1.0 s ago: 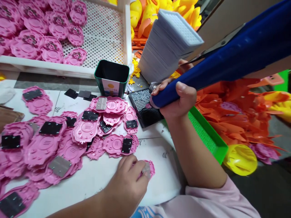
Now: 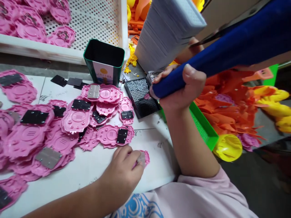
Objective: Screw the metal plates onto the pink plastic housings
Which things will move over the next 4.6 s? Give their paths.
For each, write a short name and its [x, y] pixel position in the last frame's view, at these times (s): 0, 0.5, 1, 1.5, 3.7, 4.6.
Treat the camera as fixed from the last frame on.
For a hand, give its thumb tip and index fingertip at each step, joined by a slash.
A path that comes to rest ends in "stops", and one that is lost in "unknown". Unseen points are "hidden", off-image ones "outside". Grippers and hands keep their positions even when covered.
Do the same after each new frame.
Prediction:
blue electric screwdriver: [221, 53] [209, 54] [221, 50] [213, 154] [205, 170] [199, 170]
right hand: [189, 61]/[173, 75] [180, 61]/[169, 76] [191, 59]/[179, 74] [263, 199]/[240, 130] [234, 192]/[227, 145] [203, 202]/[211, 150]

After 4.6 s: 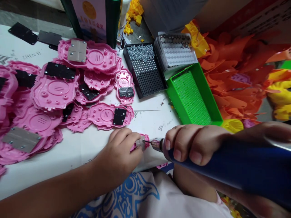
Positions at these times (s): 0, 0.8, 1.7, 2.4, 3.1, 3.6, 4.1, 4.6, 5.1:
blue electric screwdriver: [232, 165] [221, 175] hidden hidden [243, 168] [232, 165] [227, 177] [220, 184] hidden
pink housing with silver plate: [140, 143] [140, 143] [137, 152] [136, 155] [138, 155] stops
left hand: [137, 149]/[138, 154] [140, 148]/[139, 151] [133, 150]/[139, 149] [133, 149]/[137, 145] [133, 147]/[139, 143] [134, 147]/[139, 144] [135, 146]/[139, 144] [137, 146]/[138, 145] [138, 150]/[139, 146]

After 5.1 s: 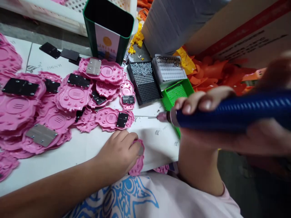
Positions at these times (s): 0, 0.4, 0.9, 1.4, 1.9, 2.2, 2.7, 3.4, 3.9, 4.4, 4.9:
blue electric screwdriver: [230, 114] [236, 28] [230, 27] [234, 24] [249, 16] [259, 6] [275, 64] [220, 163] [216, 175] [251, 94] [284, 14]
left hand: [137, 151]/[138, 148] [135, 151]/[138, 148] [136, 151]/[138, 148] [135, 151]/[138, 148] [135, 151]/[139, 147] [134, 151]/[138, 146] [134, 150]/[138, 146] [137, 149]/[138, 146] [138, 149]/[137, 146] [137, 149]/[135, 148] [138, 167]/[141, 146]

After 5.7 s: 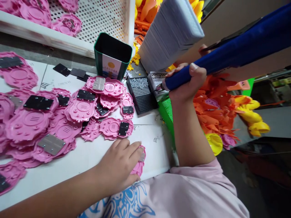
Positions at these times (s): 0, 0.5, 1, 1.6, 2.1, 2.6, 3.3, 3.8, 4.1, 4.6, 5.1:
blue electric screwdriver: [227, 53] [212, 153] [201, 173] [200, 176] [203, 176] [204, 177] [202, 176] [196, 190] [191, 203] [243, 159] [253, 133]
pink housing with silver plate: [139, 163] [139, 164] [139, 165] [139, 165] [139, 165] [139, 166] [140, 166] [140, 166] [140, 166] [138, 167] [99, 170]
left hand: [140, 176]/[142, 152] [138, 160]/[142, 148] [137, 158]/[141, 152] [138, 158]/[139, 154] [138, 157]/[139, 157] [139, 157]/[139, 158] [137, 159]/[141, 149] [138, 156]/[141, 149] [138, 156]/[140, 151] [138, 163]/[138, 156] [103, 160]/[113, 160]
right hand: [195, 64]/[186, 72] [244, 179]/[233, 127] [209, 195]/[202, 145] [218, 206]/[209, 151] [227, 207]/[214, 150] [225, 210]/[215, 152] [204, 198]/[205, 149] unknown

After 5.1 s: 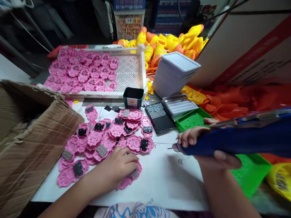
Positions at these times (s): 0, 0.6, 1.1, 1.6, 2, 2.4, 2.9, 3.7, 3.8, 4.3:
blue electric screwdriver: [236, 139] [224, 141] [234, 134] [233, 132] [233, 130] [244, 126] [250, 129] [246, 129] [251, 129] [252, 127]
pink housing with silver plate: [129, 174] [126, 161] [122, 161] stops
pink plastic housing: [111, 86] [111, 86] [110, 83] [108, 88] [112, 86] [112, 78] [159, 123] [172, 174] stops
left hand: [131, 167]/[138, 168] [122, 171]/[129, 167] [113, 88]/[109, 88] [113, 89]/[109, 86] [113, 89]/[111, 86] [116, 83]/[114, 77] [145, 130]/[153, 121] [114, 110]/[116, 108] [110, 108]/[113, 104] [113, 114]/[116, 108]
right hand: [217, 154]/[207, 124] [220, 152]/[200, 124] [215, 145]/[198, 133] unknown

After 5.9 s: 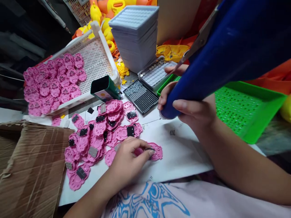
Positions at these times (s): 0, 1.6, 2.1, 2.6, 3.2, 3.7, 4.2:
blue electric screwdriver: [223, 54] [189, 86] [180, 89] [180, 88] [182, 21] [161, 10] [157, 15]
left hand: [153, 152]/[153, 151] [153, 154]/[152, 152] [154, 153]/[153, 149] [153, 152]/[153, 152] [154, 154]/[156, 156] stops
right hand: [172, 103]/[166, 74] [162, 101]/[169, 72] [159, 100]/[165, 81] [161, 100]/[165, 88] [157, 57]/[158, 56] [140, 53]/[146, 59] [138, 57]/[144, 62]

